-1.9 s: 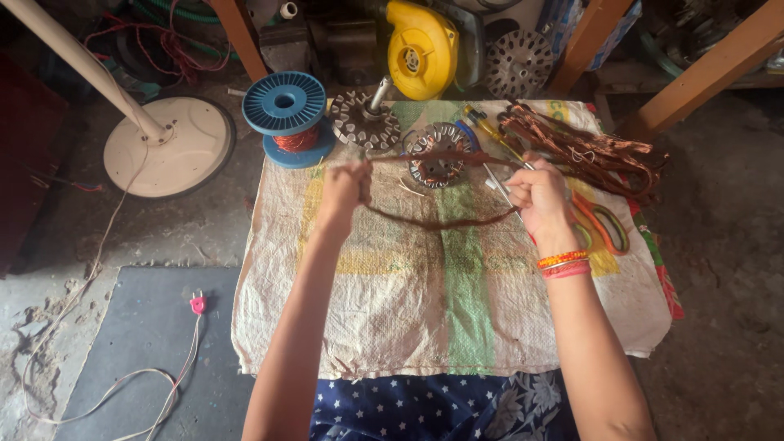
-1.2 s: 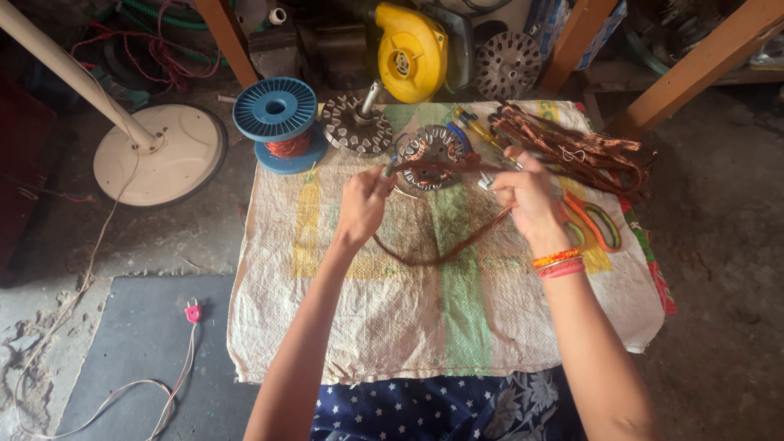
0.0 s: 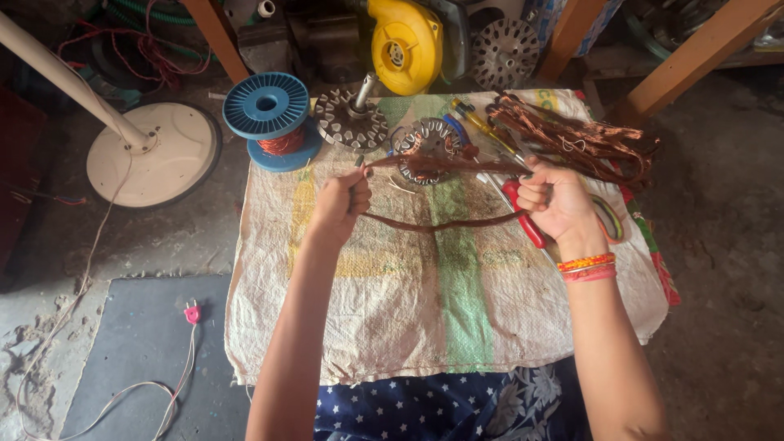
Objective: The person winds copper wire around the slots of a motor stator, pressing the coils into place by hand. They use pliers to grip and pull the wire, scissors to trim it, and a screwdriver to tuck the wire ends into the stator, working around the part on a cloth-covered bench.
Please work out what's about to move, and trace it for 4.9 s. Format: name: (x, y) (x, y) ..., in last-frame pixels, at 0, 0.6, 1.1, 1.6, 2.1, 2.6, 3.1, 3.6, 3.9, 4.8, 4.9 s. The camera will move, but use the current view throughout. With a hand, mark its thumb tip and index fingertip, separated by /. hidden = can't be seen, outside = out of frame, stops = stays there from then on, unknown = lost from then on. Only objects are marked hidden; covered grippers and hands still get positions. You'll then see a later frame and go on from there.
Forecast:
looped hank of copper wire: (441, 192) (432, 192) (455, 167) (559, 133) hidden hidden hidden hidden hidden hidden hidden
motor stator with copper windings and lead wires: (429, 151) (429, 151) (429, 151) (429, 151) (430, 154) (430, 157) (439, 166) (431, 172) (429, 172) (438, 166) (440, 165)
red-handled cutting pliers: (521, 203) (521, 203) (521, 203) (521, 203) (521, 203) (521, 203) (521, 203) (521, 203) (521, 203) (540, 194) (545, 202)
left hand: (363, 167)/(368, 175) (319, 159)/(343, 176) (334, 121)/(352, 136) (426, 176)/(397, 129) (428, 181)/(397, 142) (422, 185)/(392, 159) (434, 193)/(410, 155) (429, 197)/(425, 148) (421, 191)/(422, 150) (439, 181)/(438, 140) (441, 181)/(440, 141)
right hand: (532, 180)/(534, 164) (513, 185)/(528, 173) (564, 156)/(584, 133) (619, 126)/(637, 115) (573, 148)/(610, 108) (442, 167)/(474, 118) (459, 169)/(485, 140) (435, 177)/(461, 122) (491, 154)/(497, 111) (538, 209)/(559, 209) (538, 210)/(566, 210)

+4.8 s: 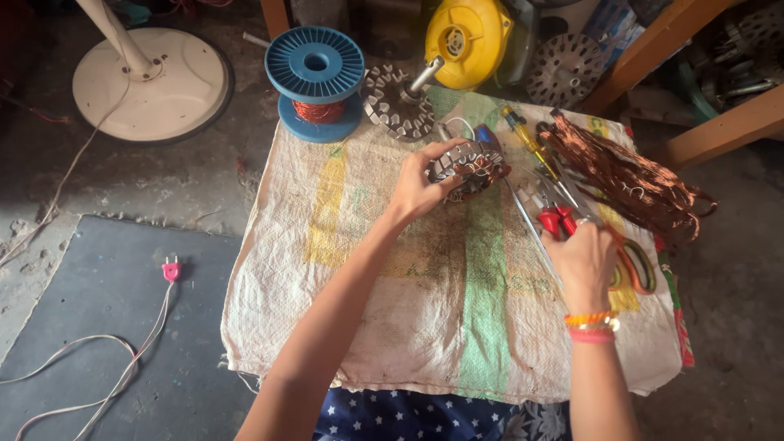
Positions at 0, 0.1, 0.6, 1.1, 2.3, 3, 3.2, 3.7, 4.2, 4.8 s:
red-handled cutting pliers: (557, 220) (559, 229) (543, 243) (528, 229) (526, 225) (522, 226) (553, 238) (538, 249) (508, 235) (518, 219)
left hand: (458, 184)/(466, 142) (460, 185)/(468, 144) (461, 191)/(475, 149) (465, 191)/(477, 149) (467, 192)/(479, 151) (445, 174)/(447, 136) (449, 173)/(450, 132) (458, 190)/(471, 150) stops
right hand: (544, 233)/(565, 237) (544, 234)/(571, 239) (552, 255)/(514, 233) (522, 230)/(505, 227) (522, 238)/(533, 244) (532, 248)/(533, 238) (546, 250)/(541, 253) (535, 254)/(512, 248) (502, 239)/(484, 239) (521, 240)/(534, 225)

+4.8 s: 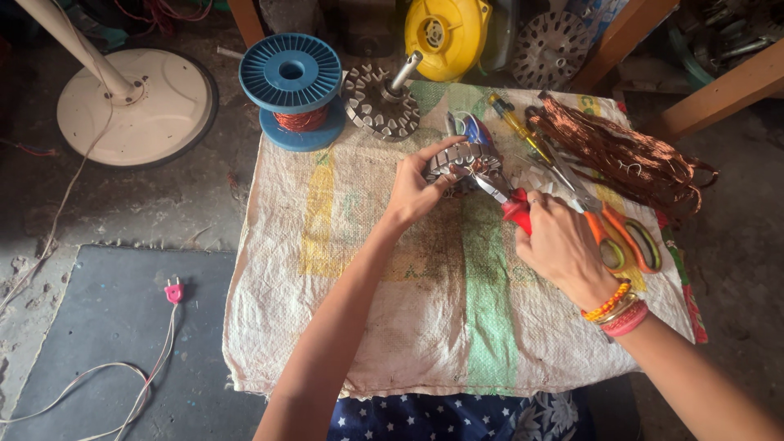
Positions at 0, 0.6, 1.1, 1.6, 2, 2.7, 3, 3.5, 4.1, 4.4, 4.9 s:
motor stator with copper windings and lead wires: (461, 164) (444, 156) (439, 156) (440, 157) (440, 157) (441, 157) (441, 157) (441, 157) (447, 153) (448, 154) (442, 157)
red-handled cutting pliers: (517, 208) (544, 234) stops
orange-handled scissors: (600, 219) (600, 219) (610, 232) (641, 240) (505, 245) (504, 248) (496, 232) (479, 213) (471, 209) (477, 206) (505, 191)
left hand: (461, 179)/(465, 137) (436, 164)/(428, 127) (431, 167)/(425, 127) (429, 144)/(425, 130) (427, 143)/(427, 130) (427, 144)/(427, 132) (426, 143)/(427, 131) (431, 147)/(428, 131) (446, 160)/(430, 127) (443, 169)/(429, 127) (435, 172)/(425, 129)
right hand: (522, 228)/(535, 211) (562, 229)/(559, 213) (619, 264)/(643, 219) (616, 300)/(616, 264) (509, 278)/(490, 267) (510, 285)/(494, 271) (506, 270)/(491, 255) (480, 247)/(468, 233) (461, 226)/(452, 233) (468, 224)/(462, 236) (509, 197)/(503, 221)

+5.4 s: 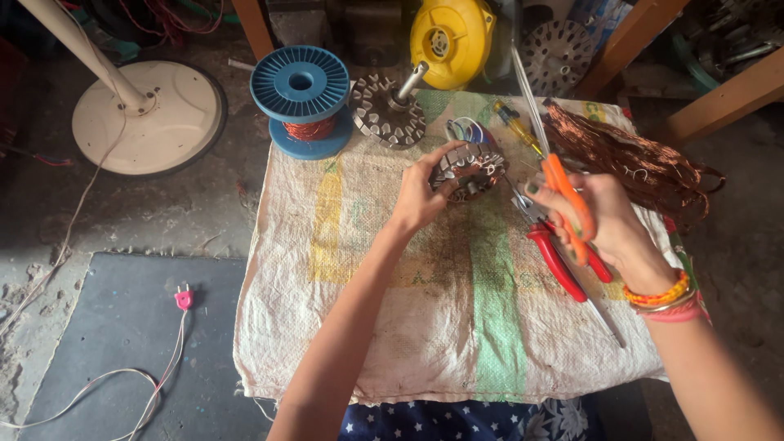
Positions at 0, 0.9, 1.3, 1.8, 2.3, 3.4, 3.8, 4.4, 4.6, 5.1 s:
motor stator with copper windings and lead wires: (467, 173) (456, 162) (456, 162) (465, 156) (505, 177) (461, 172) stops
red-handled cutting pliers: (552, 244) (552, 244) (552, 244) (548, 233) (577, 245) (544, 232) (568, 231) (530, 230) (534, 225) (537, 216)
orange-handled scissors: (552, 165) (591, 216) stops
left hand: (458, 185)/(463, 141) (445, 176)/(431, 133) (448, 173)/(431, 137) (456, 184)/(443, 151) (490, 208)/(484, 174) (463, 189)/(461, 147) (461, 197)/(466, 150) stops
right hand: (539, 199)/(540, 197) (611, 244)/(621, 218) (533, 267)/(563, 213) (534, 246)/(558, 218) (515, 195)/(525, 162) (535, 265)/(559, 223) (566, 244)/(546, 214) (528, 239)/(505, 230) (535, 240)/(514, 233) (535, 233)/(519, 235)

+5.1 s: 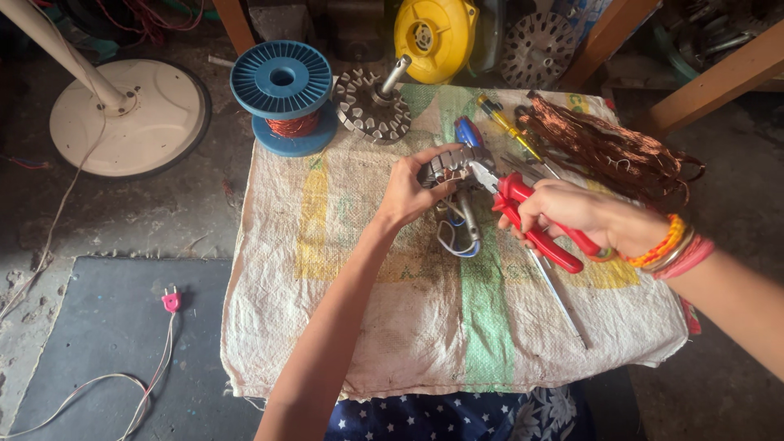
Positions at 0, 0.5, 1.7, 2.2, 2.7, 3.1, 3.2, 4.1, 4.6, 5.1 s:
motor stator with copper windings and lead wires: (454, 168) (453, 166) (445, 161) (454, 170) (443, 162) (440, 171) (440, 171) (444, 172) (445, 173) (459, 186)
red-handled cutting pliers: (524, 208) (511, 201) (545, 221) stops
orange-handled scissors: (581, 209) (581, 209) (576, 210) (575, 210) (603, 202) (514, 244) (515, 244) (520, 237) (490, 204) (490, 172)
left hand: (451, 190)/(458, 147) (447, 165)/(441, 132) (429, 192)/(442, 140) (446, 190)/(447, 149) (433, 166)/(421, 138) (430, 171)/(418, 140) (428, 173)/(419, 140) (429, 176)/(422, 142) (434, 181)/(429, 147) (452, 197)/(460, 162)
right hand: (523, 225)/(508, 228) (525, 223)/(526, 202) (596, 241)/(602, 211) (591, 241)/(595, 213) (638, 234)/(650, 191) (556, 275)/(524, 264) (560, 268)/(524, 260) (547, 261)/(521, 242) (516, 225)/(493, 215) (516, 195)/(502, 201)

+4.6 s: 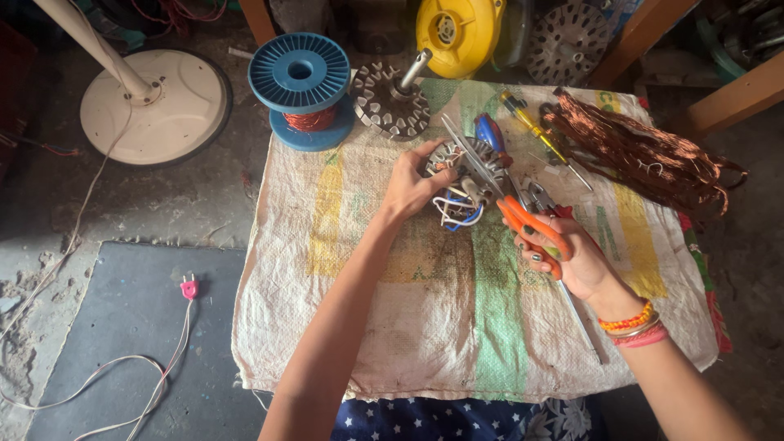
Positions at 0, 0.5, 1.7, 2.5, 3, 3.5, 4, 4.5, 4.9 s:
motor stator with copper windings and lead wires: (463, 170) (477, 185) (475, 173) (458, 173) stops
orange-handled scissors: (508, 205) (509, 172) (594, 207) (594, 207) (594, 207) (584, 207) (659, 192) (531, 198) (515, 193)
left hand: (452, 178)/(447, 143) (469, 196)/(479, 160) (470, 186)/(476, 155) (452, 173)/(454, 146) (451, 176)/(449, 145) (445, 169)/(440, 139) (438, 162)/(440, 142) (445, 180)/(446, 140) (448, 186)/(449, 144)
right hand: (535, 227)/(511, 215) (536, 197)/(521, 202) (491, 181)/(517, 128) (468, 176)/(491, 154) (496, 171)/(506, 160) (607, 236)/(616, 208) (664, 254)/(697, 206) (543, 237)/(559, 181) (530, 232)/(542, 179)

